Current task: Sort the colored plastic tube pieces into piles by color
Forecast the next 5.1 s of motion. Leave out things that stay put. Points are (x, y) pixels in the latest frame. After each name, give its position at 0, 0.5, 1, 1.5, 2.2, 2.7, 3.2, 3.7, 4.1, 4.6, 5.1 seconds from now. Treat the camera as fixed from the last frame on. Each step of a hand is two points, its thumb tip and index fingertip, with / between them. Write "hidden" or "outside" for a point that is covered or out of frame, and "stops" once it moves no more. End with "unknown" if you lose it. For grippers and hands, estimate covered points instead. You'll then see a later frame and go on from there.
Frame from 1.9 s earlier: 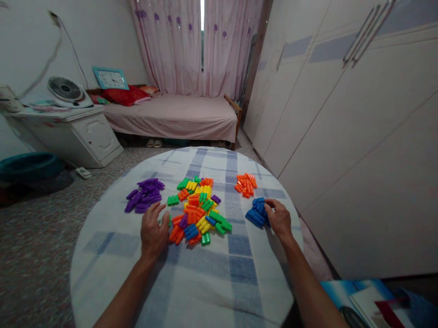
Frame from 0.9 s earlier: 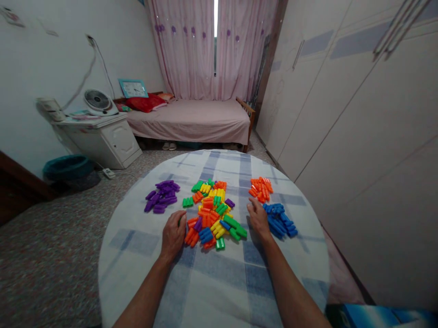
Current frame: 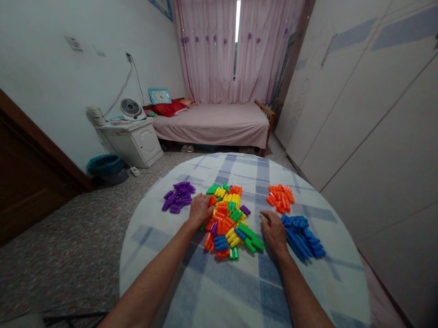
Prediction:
orange tube piece: (213, 200) (193, 191) (197, 208) (220, 195) (237, 197) (267, 183) (255, 182) stops
left hand: (212, 206)/(214, 199) (195, 196)/(193, 188) (199, 214)/(197, 205) (219, 204)/(217, 194) (236, 210)/(238, 201) (203, 201)/(205, 199) stops
right hand: (264, 217)/(260, 213) (264, 218)/(260, 214) (264, 218)/(260, 214) (266, 214)/(262, 208) (240, 203)/(237, 196) (274, 187)/(270, 183) (281, 215)/(286, 192) (274, 203)/(276, 188) (267, 202)/(273, 186) (250, 193)/(243, 183) (243, 198)/(238, 192)

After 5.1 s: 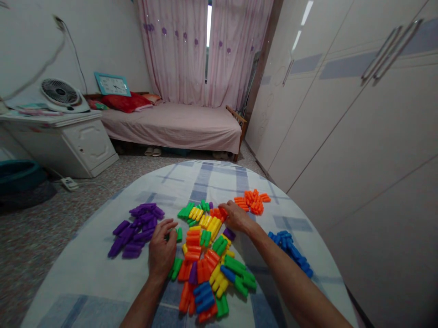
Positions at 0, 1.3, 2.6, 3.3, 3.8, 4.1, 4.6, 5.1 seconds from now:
orange tube piece: (217, 214) (218, 233) (268, 203) stops
orange tube piece: (222, 210) (222, 210) (222, 210) (218, 212) (255, 199) (258, 201) (258, 205) hidden
long yellow tube piece: (214, 226) (195, 233) (194, 230) (192, 228) (192, 228) (192, 229) stops
left hand: (174, 230)/(178, 225) (192, 238)/(188, 223) (188, 233)/(186, 222) (187, 232)/(184, 222) (187, 231)/(184, 222) (186, 231)/(185, 223) (185, 230)/(185, 223) (182, 230)/(181, 222)
right hand: (226, 217)/(219, 210) (221, 242)/(217, 227) (266, 205)/(267, 205) (219, 217)/(214, 210) (255, 200)/(256, 197) (259, 202)/(259, 201) (240, 231)/(236, 228) (241, 231)/(237, 227)

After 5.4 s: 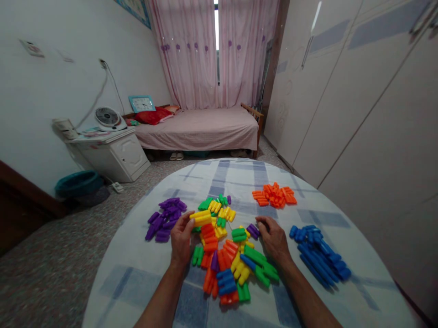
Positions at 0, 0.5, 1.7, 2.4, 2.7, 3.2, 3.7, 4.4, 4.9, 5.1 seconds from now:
long yellow tube piece: (201, 218) (205, 217) (205, 186) stops
yellow tube piece: (214, 207) (214, 207) (214, 207) (202, 189) (200, 187) (195, 187) stops
yellow tube piece: (224, 212) (224, 212) (224, 212) (224, 212) (224, 212) (224, 212) (230, 216) (199, 189) (201, 194) (201, 194)
left hand: (194, 219)/(193, 213) (199, 215)/(199, 210) (210, 200)/(212, 192) (204, 194)/(201, 187) (201, 192)/(201, 188) (227, 217)/(227, 210) (228, 218)/(230, 214) (196, 191)/(197, 189) (227, 216)/(224, 213) (228, 219)/(227, 215)

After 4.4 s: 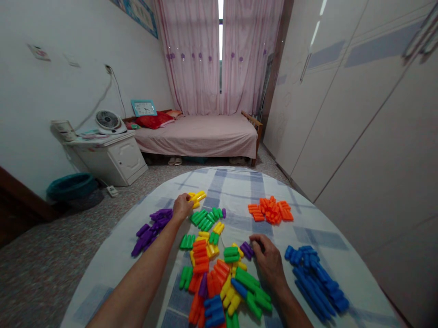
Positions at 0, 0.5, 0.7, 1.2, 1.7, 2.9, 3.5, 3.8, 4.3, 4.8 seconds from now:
yellow tube piece: (219, 228) (219, 228) (223, 228) (193, 199) (189, 205) stops
long green tube piece: (198, 217) (198, 217) (198, 217) (198, 217) (200, 217) (171, 265) (169, 276) (168, 281) (177, 285) (160, 288)
green tube piece: (185, 278) (185, 278) (185, 278) (185, 278) (185, 278) (185, 278) (185, 278) (185, 278) (186, 277) (173, 277)
left hand: (190, 201)/(191, 198) (220, 231)/(218, 227) (221, 234)/(220, 228) (193, 204)/(192, 197) (196, 222)/(198, 215) (169, 272)/(176, 248) (179, 258)/(182, 244) (177, 281)/(181, 262) (182, 289)/(190, 266) (167, 270)/(167, 248)

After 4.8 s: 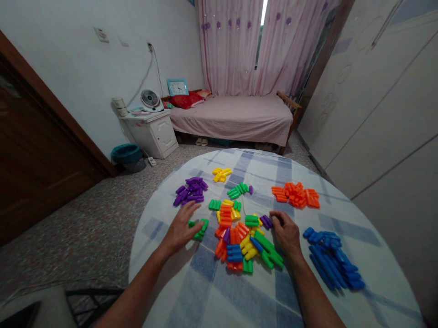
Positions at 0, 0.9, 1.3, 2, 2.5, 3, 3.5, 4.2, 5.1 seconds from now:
long yellow tube piece: (226, 172) (226, 172) (226, 172) (231, 171) (246, 170) stops
yellow tube piece: (217, 171) (217, 171) (219, 171) hidden hidden (239, 166) stops
yellow tube piece: (222, 179) (222, 179) (222, 179) (228, 176) (243, 173) stops
yellow tube piece: (217, 178) (217, 178) (218, 177) hidden hidden (237, 175) stops
yellow tube piece: (228, 203) (228, 203) (228, 203) (228, 203) (228, 203) (228, 203) (232, 201) (234, 170) (233, 170)
green tube piece: (215, 205) (215, 205) (215, 205) (215, 205) (215, 205) (215, 205) (215, 205) (215, 205) (199, 220)
pile of purple tube pieces: (191, 191) (198, 183) (195, 184) stops
left hand: (199, 219)/(199, 205) (202, 192)/(191, 177) (220, 182)/(219, 172) (226, 181)/(227, 172) (243, 177)/(245, 165) (223, 203)/(227, 199) (229, 204)/(229, 204) (233, 177)/(232, 173) (194, 226)/(208, 219)

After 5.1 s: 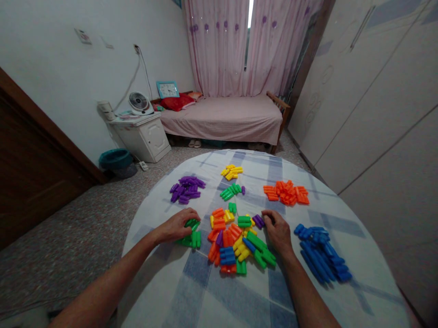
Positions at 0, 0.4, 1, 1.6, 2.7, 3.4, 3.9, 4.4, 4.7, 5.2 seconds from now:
green tube piece: (227, 194) (227, 194) (216, 191) (194, 226) hidden hidden hidden hidden hidden hidden
green tube piece: (236, 190) (236, 190) (236, 190) (236, 190) (230, 185) (190, 213) (203, 216) (205, 223) stops
small green tube piece: hidden hidden (229, 191) (229, 191) (229, 191) (229, 191) (229, 191) (229, 191) (229, 198) (206, 209)
left hand: (187, 231)/(201, 223) (219, 194)/(219, 190) (219, 195)/(221, 189) (206, 209)/(208, 206) (231, 190)/(233, 182) (192, 218)/(193, 207) (205, 219)/(205, 214) (210, 205)/(212, 202) (227, 203)/(233, 201) (201, 212)/(207, 209)

